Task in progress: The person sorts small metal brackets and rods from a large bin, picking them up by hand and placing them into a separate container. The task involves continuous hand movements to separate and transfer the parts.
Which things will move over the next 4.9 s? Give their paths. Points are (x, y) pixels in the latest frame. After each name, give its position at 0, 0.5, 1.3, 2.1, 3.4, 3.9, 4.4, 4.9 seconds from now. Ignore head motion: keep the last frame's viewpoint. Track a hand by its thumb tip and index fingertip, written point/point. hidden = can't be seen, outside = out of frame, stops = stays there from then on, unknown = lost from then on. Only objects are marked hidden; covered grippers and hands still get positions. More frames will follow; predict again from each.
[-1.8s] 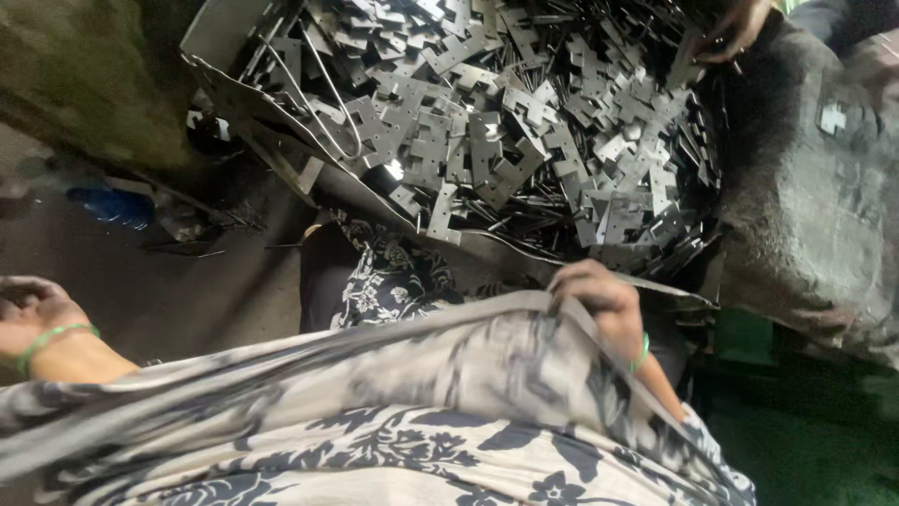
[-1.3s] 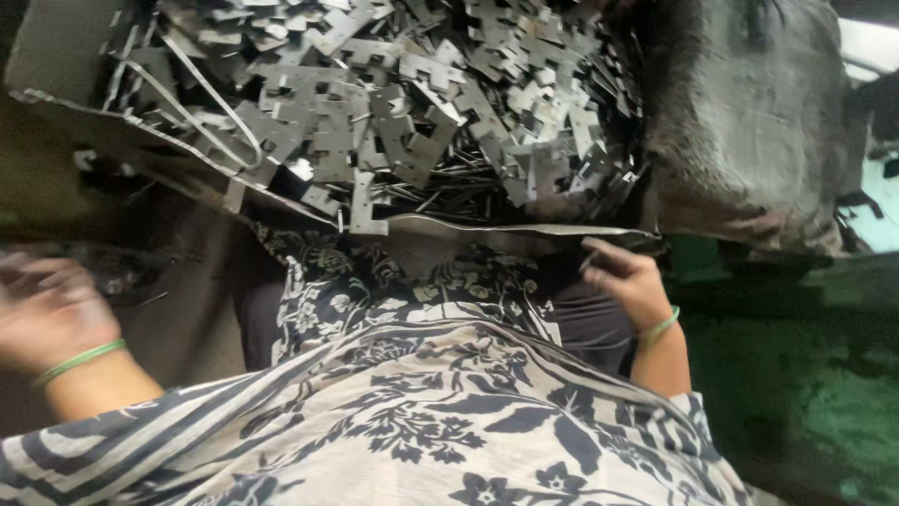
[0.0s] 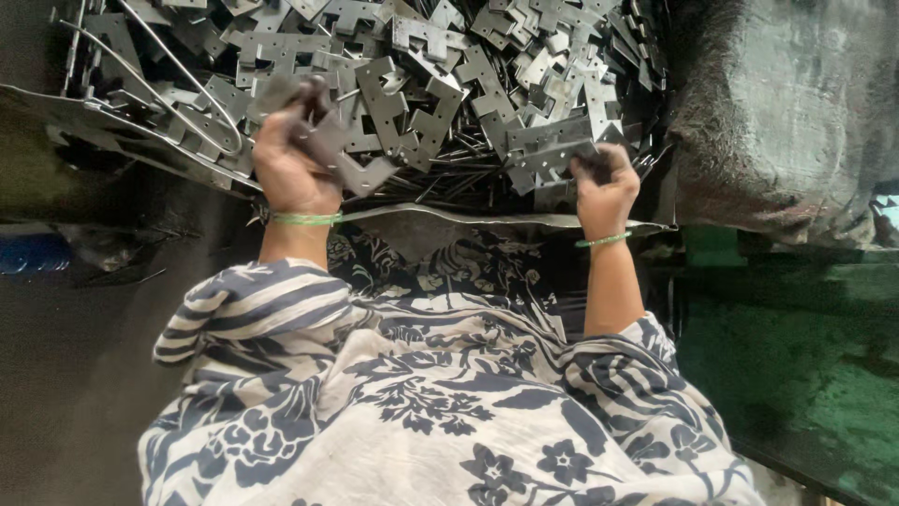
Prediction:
notched steel hinge leaf: (326, 138) (405, 159) (426, 188) (804, 79) (778, 100) (778, 100) (778, 100) hidden
notched steel hinge leaf: (565, 156) (588, 171) (575, 190) (819, 74) (780, 100) (780, 100) (780, 100) hidden
notched steel hinge leaf: (435, 118) (435, 118) (435, 118) (445, 110) (530, 157) (444, 147) (529, 168) (737, 89)
notched steel hinge leaf: hidden hidden hidden hidden (649, 138) (573, 154) (547, 166) (739, 89)
left hand: (304, 102)/(298, 76) (399, 166)/(400, 148) (436, 163)/(450, 149) (459, 141)/(433, 72) (496, 175)/(499, 158) (450, 119)/(464, 110) (477, 178)/(456, 148) (422, 156)/(405, 139)
right hand: (573, 163)/(586, 150) (609, 184)/(626, 163) (576, 194)/(570, 181) (777, 125)/(822, 77) (671, 171)/(678, 155) (570, 181)/(575, 145) (560, 197)/(553, 147) (717, 110)/(749, 56)

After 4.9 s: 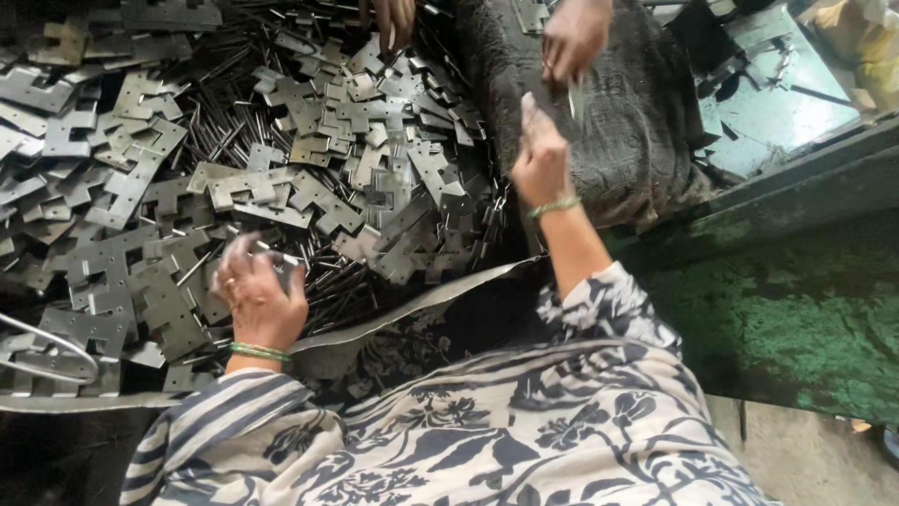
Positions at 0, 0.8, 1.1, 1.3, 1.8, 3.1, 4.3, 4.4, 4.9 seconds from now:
notched steel hinge leaf: (530, 124) (568, 124) (568, 124) (568, 124) hidden hidden hidden hidden hidden
notched steel hinge leaf: (530, 124) (568, 124) (568, 124) (568, 124) hidden hidden hidden hidden hidden
notched steel hinge leaf: hidden (367, 234) (336, 224) (266, 245) (350, 234) (564, 129) hidden hidden hidden
notched steel hinge leaf: hidden (469, 196) (512, 169) (483, 187) (365, 237) (564, 129) hidden hidden hidden
notched steel hinge leaf: hidden hidden hidden hidden hidden (183, 251) (359, 239) (413, 186) (583, 99)
notched steel hinge leaf: hidden hidden hidden hidden hidden (384, 231) (364, 236) (417, 183) (583, 99)
left hand: (300, 269)/(277, 261) (367, 241)/(362, 231) (359, 218)/(347, 212) (279, 214)/(294, 211) (363, 237)/(372, 228) (228, 226)/(238, 214) (282, 248)/(261, 222) (229, 245)/(156, 214) (218, 281)/(142, 242)
right hand: (531, 138)/(529, 95) (478, 192)/(471, 180) (524, 155)/(524, 150) (484, 187)/(481, 167) (400, 264)/(383, 225) (407, 226)/(397, 212) (408, 238)/(388, 203) (452, 207)/(436, 176) (586, 123)/(590, 80)

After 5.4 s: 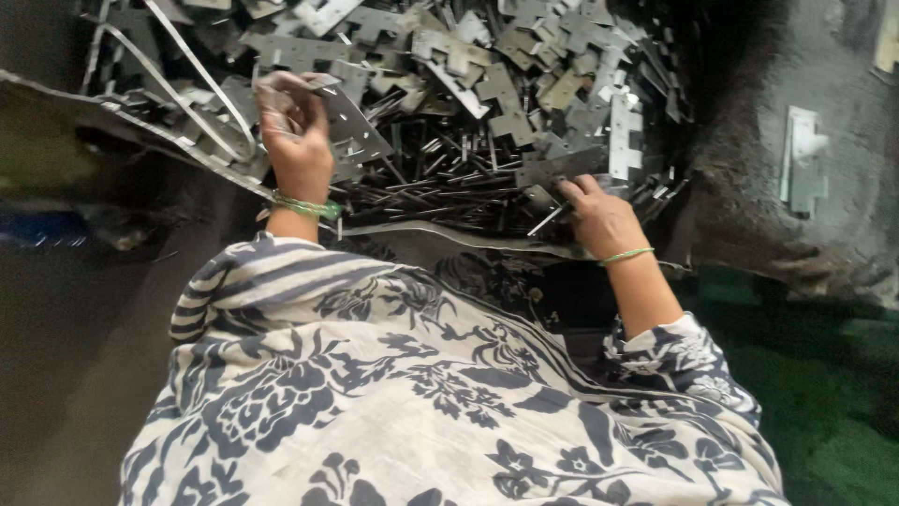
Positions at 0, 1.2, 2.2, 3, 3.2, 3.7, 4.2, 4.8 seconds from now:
notched steel hinge leaf: (337, 124) (391, 182) (810, 158) (801, 163) stops
notched steel hinge leaf: (559, 169) (526, 187) (811, 158) (801, 163) stops
notched steel hinge leaf: hidden hidden (332, 112) (372, 187) (393, 156) (429, 197) (627, 168) (829, 179)
notched steel hinge leaf: hidden hidden hidden (622, 179) (641, 181) (529, 189) (633, 170) (829, 179)
left hand: (313, 97)/(293, 79) (396, 155)/(415, 144) (348, 141)/(303, 123) (404, 186)/(399, 180) (381, 159)/(385, 156) (418, 165)/(443, 159) (361, 226)/(365, 186) (328, 225)/(329, 186)
right hand: (572, 215)/(564, 191) (532, 194)/(539, 151) (734, 162)/(767, 147) (624, 180)/(628, 165) (641, 182)/(645, 171) (527, 197)/(547, 138) (634, 182)/(644, 147) (624, 199)/(636, 181)

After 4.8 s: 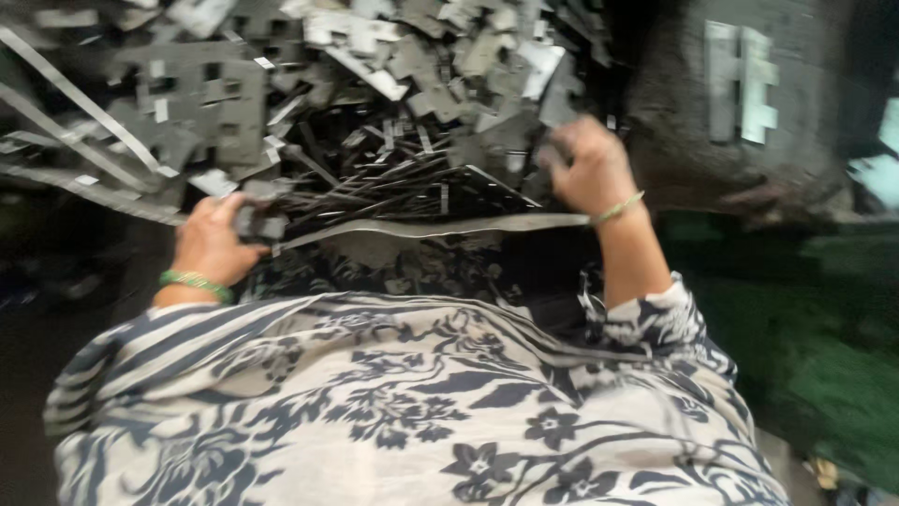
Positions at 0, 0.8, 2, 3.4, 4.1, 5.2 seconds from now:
notched steel hinge leaf: (257, 219) (179, 139) (168, 198) (716, 65) (716, 65) hidden
notched steel hinge leaf: (556, 148) (554, 149) (509, 162) (716, 65) (716, 65) hidden
notched steel hinge leaf: hidden hidden hidden (218, 126) (262, 135) (414, 146)
notched steel hinge leaf: hidden hidden hidden hidden (509, 155) (430, 141)
left hand: (263, 246)/(253, 205) (211, 115)/(204, 124) (222, 199)/(213, 187) (265, 150)/(248, 132) (320, 160)/(309, 123) (396, 177)/(385, 131)
right hand: (560, 155)/(568, 134) (558, 164)/(558, 143) (508, 189)/(512, 147) (549, 138)/(553, 95) (510, 143)/(507, 142) (471, 175)/(463, 127)

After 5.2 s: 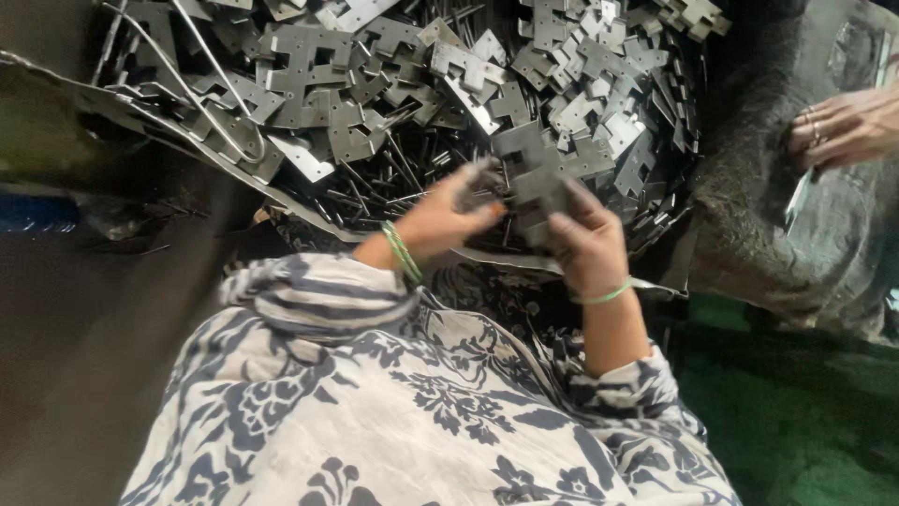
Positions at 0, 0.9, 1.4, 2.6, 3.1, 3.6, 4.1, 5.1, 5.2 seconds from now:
notched steel hinge leaf: (523, 183) (794, 192) (794, 192) hidden hidden hidden hidden hidden hidden
notched steel hinge leaf: (537, 183) (794, 192) (794, 192) hidden hidden hidden hidden hidden hidden
notched steel hinge leaf: hidden (363, 99) (392, 92) (418, 147) (496, 197) (772, 135) (799, 175) stops
notched steel hinge leaf: hidden hidden (569, 179) (615, 226) (519, 211) (777, 136) (799, 175) stops
notched steel hinge leaf: hidden hidden hidden hidden hidden (350, 122) (375, 120) (402, 160) (398, 163)
left hand: (484, 204)/(482, 162) (357, 115)/(361, 103) (384, 148)/(386, 122) (431, 155)/(427, 153) (486, 180)/(508, 175) (361, 166)/(368, 118) (367, 142)/(371, 119) (418, 158)/(419, 157) (410, 157)/(412, 157)
right hand: (554, 221)/(556, 177) (567, 191)/(547, 139) (573, 204)/(550, 178) (620, 235)/(631, 217) (533, 235)/(543, 191) (756, 172)/(775, 148) (619, 148)/(623, 114) (593, 211)/(599, 180) (599, 209)/(610, 178)

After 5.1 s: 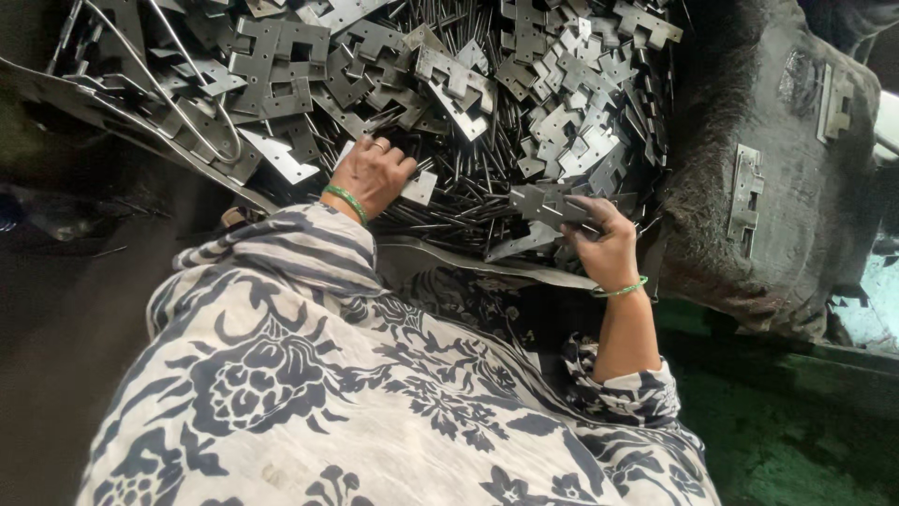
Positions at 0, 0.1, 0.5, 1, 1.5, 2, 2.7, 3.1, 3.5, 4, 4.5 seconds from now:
notched steel hinge leaf: (393, 171) (389, 175) (365, 146) (494, 167) (745, 168) (742, 190) stops
notched steel hinge leaf: (553, 205) (549, 209) (565, 200) (508, 174) (745, 168) (742, 190) stops
notched steel hinge leaf: hidden hidden hidden hidden hidden (419, 105) (423, 176) (429, 175) (475, 210) (736, 179) (762, 226)
notched steel hinge leaf: hidden hidden hidden hidden (557, 130) (554, 138) (575, 160) (607, 204) (484, 218) (741, 181) (762, 226)
left hand: (398, 170)/(398, 169) (389, 169)/(391, 169) (349, 147)/(377, 129) (496, 170)/(500, 181) (422, 131)/(423, 91) (423, 136)/(431, 127) (423, 193)/(424, 154) (412, 189)/(429, 176) (471, 177)/(485, 172) (428, 147)/(446, 121) (476, 142)/(478, 136)
right hand: (565, 227)/(571, 198) (571, 225)/(581, 196) (571, 190)/(584, 164) (517, 222)/(515, 167) (730, 200)/(766, 158) (548, 179)/(538, 148) (587, 182)/(599, 176) (594, 232)/(604, 197) (490, 241)/(504, 192) (718, 214)/(744, 197) (635, 185)/(654, 175)

